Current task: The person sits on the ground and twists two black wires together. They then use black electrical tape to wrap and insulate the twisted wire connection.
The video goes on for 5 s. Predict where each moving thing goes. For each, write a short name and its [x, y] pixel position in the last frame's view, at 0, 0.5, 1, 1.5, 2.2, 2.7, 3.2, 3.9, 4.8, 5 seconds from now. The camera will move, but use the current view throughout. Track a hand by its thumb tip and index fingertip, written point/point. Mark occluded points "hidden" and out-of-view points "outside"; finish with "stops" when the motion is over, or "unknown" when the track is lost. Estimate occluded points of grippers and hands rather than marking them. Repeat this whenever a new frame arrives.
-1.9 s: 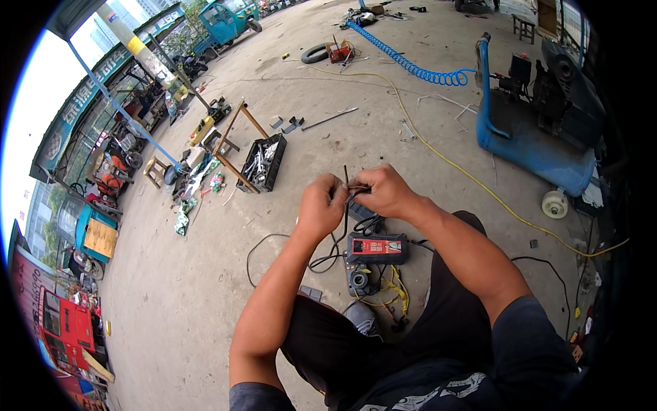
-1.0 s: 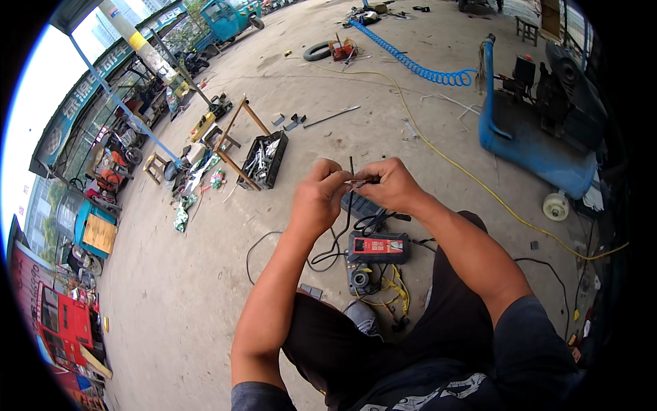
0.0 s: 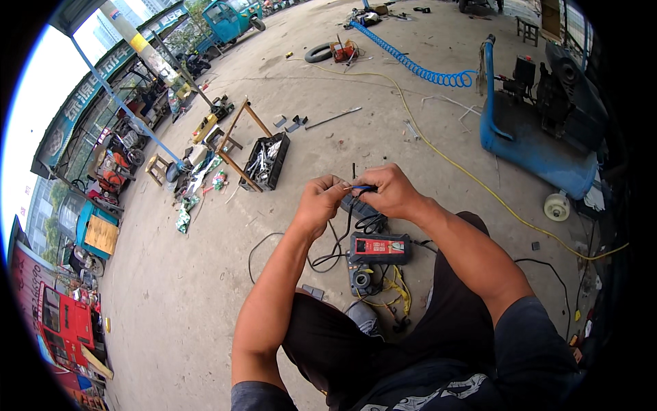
left hand: [347, 184]/[347, 192] [342, 183]/[342, 192] [345, 186]/[347, 177] [349, 185]/[350, 184] [342, 189]/[343, 196] [347, 187]/[348, 177] [349, 187]/[344, 189] [348, 184]/[348, 173] [346, 180]/[346, 192] [347, 182]/[345, 178]

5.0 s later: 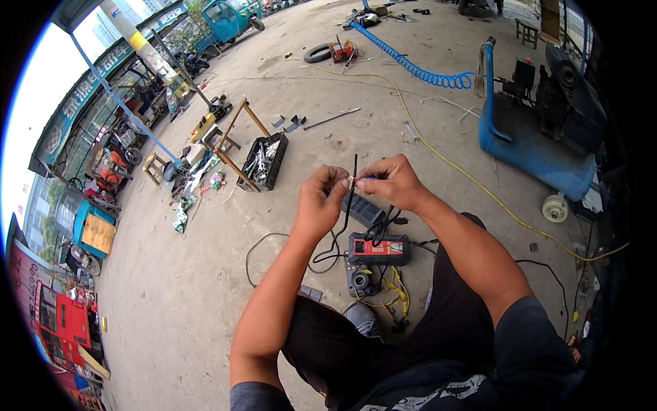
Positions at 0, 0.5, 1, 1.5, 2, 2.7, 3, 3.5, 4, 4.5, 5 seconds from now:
left hand: [348, 182]/[346, 178] [351, 185]/[351, 181] [348, 179]/[347, 195] [348, 184]/[349, 173] [350, 189]/[351, 182] [345, 176]/[348, 189] [341, 177]/[348, 188] [340, 174]/[355, 184] [348, 184]/[347, 179] [350, 185]/[343, 180] [343, 182]/[334, 173]

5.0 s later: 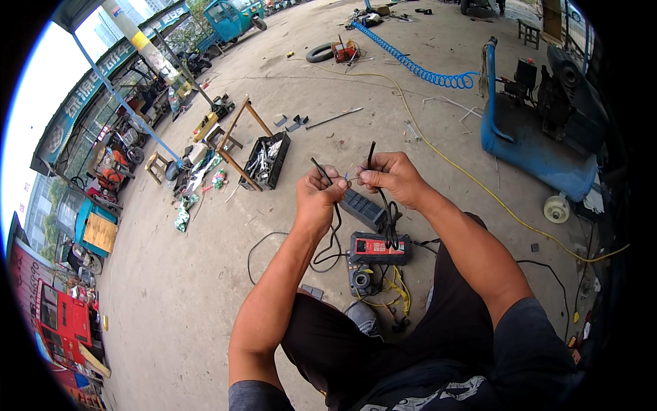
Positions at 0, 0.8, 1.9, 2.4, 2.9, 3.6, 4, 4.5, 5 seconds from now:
long black cable: [339, 217] [340, 218] [345, 222] [350, 222] [357, 225] [348, 226] stops
bundled black power cord with plug: [391, 219] [400, 212] [405, 225] [402, 225] [408, 223] [393, 225] [384, 223] stops
left hand: [345, 181]/[335, 172] [338, 176]/[334, 172] [354, 184]/[350, 181] [346, 191]/[344, 156] [354, 199]/[360, 191] [353, 195]/[347, 196] [354, 191]/[354, 201] [351, 192]/[357, 181] [353, 194]/[347, 198]
right hand: [361, 175]/[357, 173] [366, 165]/[363, 169] [360, 181]/[358, 182] [361, 182]/[358, 185] [365, 198]/[363, 200] [361, 202]/[360, 197] stops

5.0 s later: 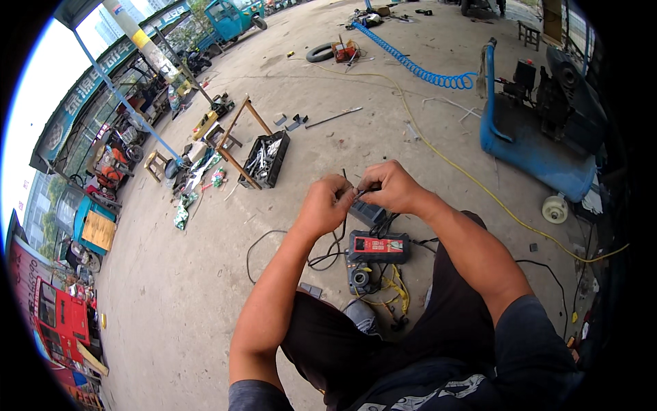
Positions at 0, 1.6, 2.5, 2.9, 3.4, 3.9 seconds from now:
left hand: [353, 192]/[347, 195] [351, 187]/[352, 193] [356, 186]/[353, 184] [353, 185]/[352, 195] [353, 187]/[350, 178] [354, 187]/[352, 182]

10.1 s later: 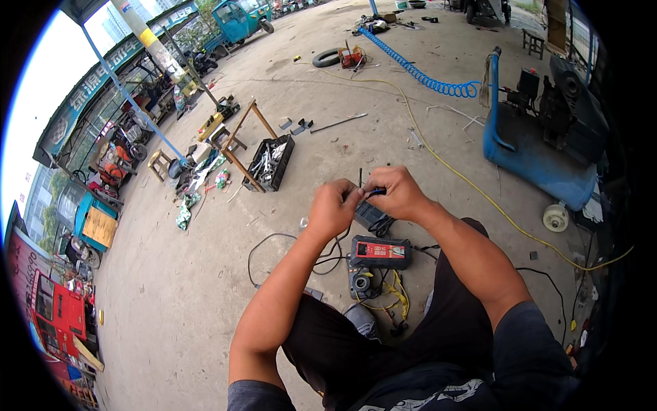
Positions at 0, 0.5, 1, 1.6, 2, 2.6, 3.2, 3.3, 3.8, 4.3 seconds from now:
left hand: [359, 191]/[354, 196] [353, 187]/[353, 187] [357, 192]/[357, 187] [356, 189]/[356, 197] [354, 191]/[354, 183] [350, 188]/[346, 188] [354, 194]/[353, 188] [356, 193]/[354, 191] [358, 193]/[352, 200] [358, 195]/[353, 201]

